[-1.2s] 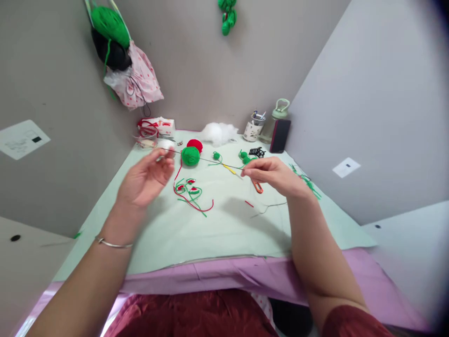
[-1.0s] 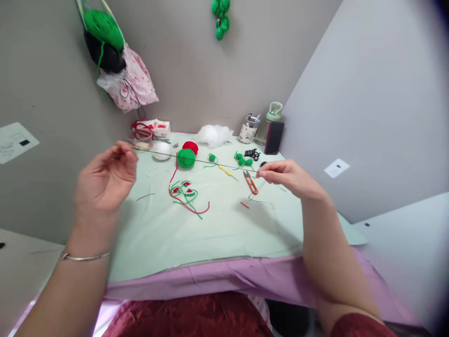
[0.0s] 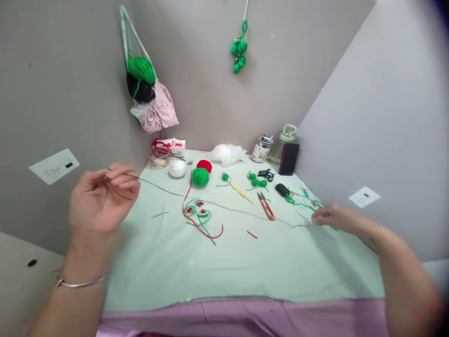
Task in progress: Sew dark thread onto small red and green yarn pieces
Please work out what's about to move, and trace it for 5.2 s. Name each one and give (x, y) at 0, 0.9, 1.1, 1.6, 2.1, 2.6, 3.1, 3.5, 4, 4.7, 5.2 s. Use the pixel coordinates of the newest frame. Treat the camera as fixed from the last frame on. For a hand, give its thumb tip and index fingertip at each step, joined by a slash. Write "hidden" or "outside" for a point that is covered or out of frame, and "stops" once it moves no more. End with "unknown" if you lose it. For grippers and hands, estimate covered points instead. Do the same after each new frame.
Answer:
dark thread: (217, 204) (215, 197) (213, 196) (218, 206) (223, 211) (224, 211) (214, 215) (212, 215) (210, 217) (210, 216) (219, 211)
small shiny metal bell: (190, 162) (187, 155) (186, 153) (191, 174) (197, 182) (192, 193) (190, 193) (191, 193) (192, 193) (190, 193) (192, 158)
left hand: (112, 178)/(103, 177) (179, 211)/(175, 217) (176, 211)/(173, 216) (174, 190)/(172, 197) (180, 193)/(178, 199) (189, 196)/(184, 196) (187, 196)/(187, 193) (189, 197)/(187, 194) (187, 195)/(187, 196) (186, 192)/(186, 195) (179, 189)/(185, 192)
right hand: (314, 216)/(319, 218) (190, 163)/(187, 161) (187, 154)/(185, 155) (194, 176)/(190, 171) (199, 182)/(194, 180) (194, 193)/(190, 186) (189, 197)/(185, 187) (193, 196)/(186, 185) (193, 197)/(186, 187) (189, 197)/(186, 192) (194, 158)/(196, 158)

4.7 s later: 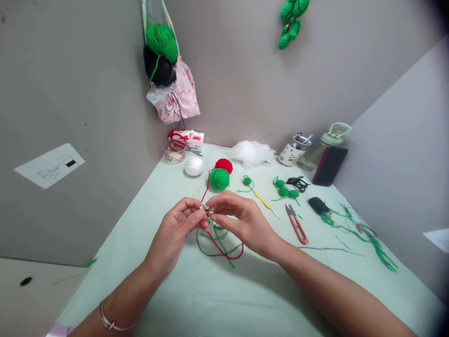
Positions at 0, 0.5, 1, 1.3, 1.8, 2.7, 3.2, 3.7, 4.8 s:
dark thread: (235, 247) (249, 242) (245, 233) (246, 237) (259, 288) (286, 267) (278, 262) (264, 263) (263, 260)
small shiny metal bell: (210, 212) (215, 162) (214, 154) hidden hidden hidden hidden hidden hidden
sewing needle: hidden hidden hidden hidden hidden hidden (243, 216) hidden (235, 224)
left hand: (205, 209)/(204, 211) (197, 203)/(203, 205) (202, 211)/(207, 213) (197, 206)/(205, 211) (214, 203)/(232, 211) (260, 238)/(258, 243) (239, 221)/(237, 219) (248, 236)/(253, 237) (236, 223)/(221, 224)
right hand: (210, 217)/(206, 209) (217, 161)/(218, 160) (212, 150)/(214, 149) (224, 151)/(221, 154) (237, 242)/(229, 246) (281, 217)/(272, 227) (265, 219)/(260, 228) (253, 237)/(250, 248) (252, 231)/(251, 242)

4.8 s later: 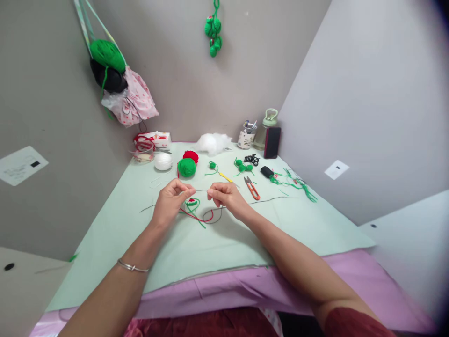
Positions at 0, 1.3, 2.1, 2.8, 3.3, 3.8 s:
dark thread: (219, 209) (203, 195) (205, 204) (187, 200) stops
right hand: (208, 191)/(211, 200) (294, 189)/(289, 189) (177, 147)/(179, 146) (156, 166)/(160, 166) (183, 142)/(180, 142) (188, 148)/(182, 148)

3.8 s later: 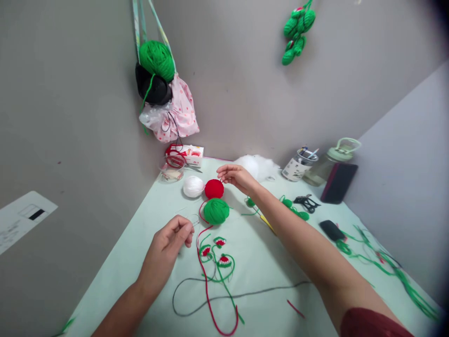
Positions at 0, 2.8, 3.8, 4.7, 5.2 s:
dark thread: (232, 297) hidden (243, 271) outside outside
small red and green crochet piece: (224, 261) (224, 261) (224, 261) (238, 272) (254, 285)
right hand: (225, 176)/(218, 174) outside (399, 304)/(384, 302) (415, 300)/(417, 300) (363, 294)/(352, 290)

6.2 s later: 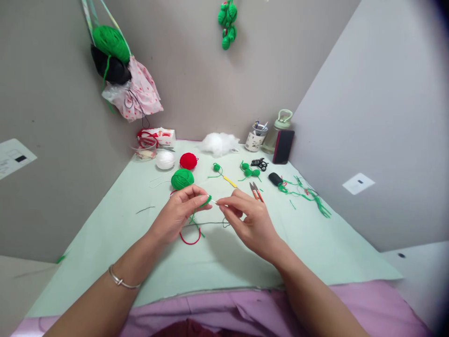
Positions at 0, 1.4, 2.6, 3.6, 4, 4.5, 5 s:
dark thread: (213, 223) (212, 225) (210, 225) (225, 215) (227, 201) (243, 189) (245, 194)
small red and green crochet piece: (206, 200) (212, 207) (208, 195) (204, 205) (205, 206) (206, 214) (206, 219)
sewing needle: (214, 201) (218, 205) (211, 195) (230, 187) (236, 185) (277, 163) (282, 165)
left hand: (209, 196)/(207, 199) (213, 204)/(214, 206) (212, 197)/(210, 191) (207, 204)/(205, 203) (208, 205)/(205, 204) (208, 211)/(206, 211) (211, 220)/(208, 218)
right hand: (224, 207)/(215, 208) (221, 207)/(218, 212) (210, 198)/(213, 204) (240, 187)/(233, 184) (239, 183)/(239, 189) (280, 161)/(283, 167) (285, 161)/(289, 167)

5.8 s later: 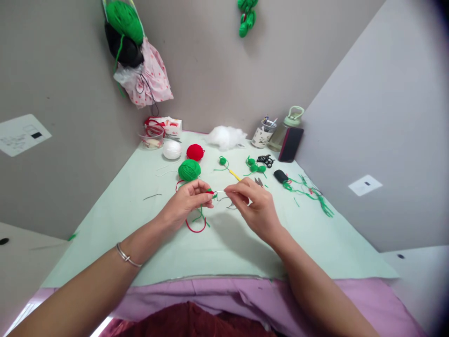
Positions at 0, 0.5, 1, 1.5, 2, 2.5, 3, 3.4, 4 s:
dark thread: (228, 201) (224, 200) (217, 202) (221, 204) (227, 206) (225, 217) (240, 188) (252, 205) (241, 199)
small red and green crochet piece: (211, 194) (211, 193) (212, 198) (215, 201) (213, 193) (221, 202) (215, 197) (214, 196) (215, 200)
sewing needle: (221, 192) (219, 198) (217, 199) (219, 198) (221, 197) (224, 195) (233, 189) (241, 185) (251, 178)
left hand: (217, 194)/(211, 192) (215, 194)/(208, 191) (211, 198)/(210, 197) (211, 203)/(214, 205) (213, 194)/(213, 192) (225, 203)/(221, 201) (220, 199)/(215, 197) (216, 195)/(213, 197) (217, 202)/(214, 200)
right hand: (231, 193)/(225, 194) (227, 201)/(222, 204) (225, 204)/(223, 212) (216, 205)/(217, 210) (232, 187)/(227, 191) (225, 193)/(226, 198) (276, 163)/(277, 168) (293, 164)/(290, 161) (250, 178)/(249, 184)

